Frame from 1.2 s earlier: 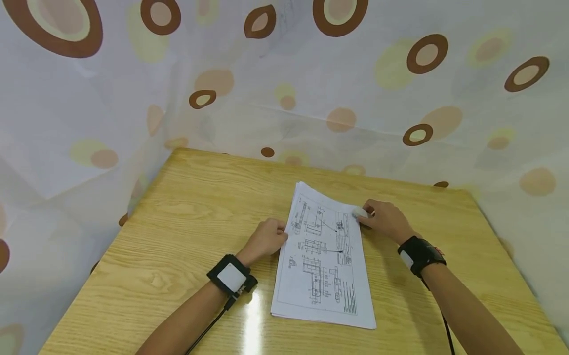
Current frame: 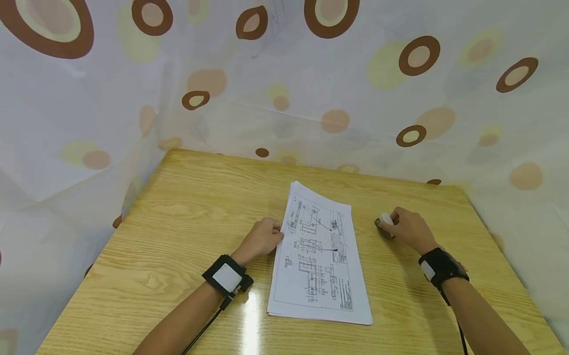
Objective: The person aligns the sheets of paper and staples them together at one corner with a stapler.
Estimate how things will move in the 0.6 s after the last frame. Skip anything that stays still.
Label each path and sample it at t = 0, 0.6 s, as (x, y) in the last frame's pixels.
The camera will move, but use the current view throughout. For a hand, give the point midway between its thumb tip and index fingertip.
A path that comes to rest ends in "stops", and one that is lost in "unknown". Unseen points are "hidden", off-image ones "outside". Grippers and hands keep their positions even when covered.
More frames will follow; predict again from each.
small white stapler: (385, 224) (396, 230)

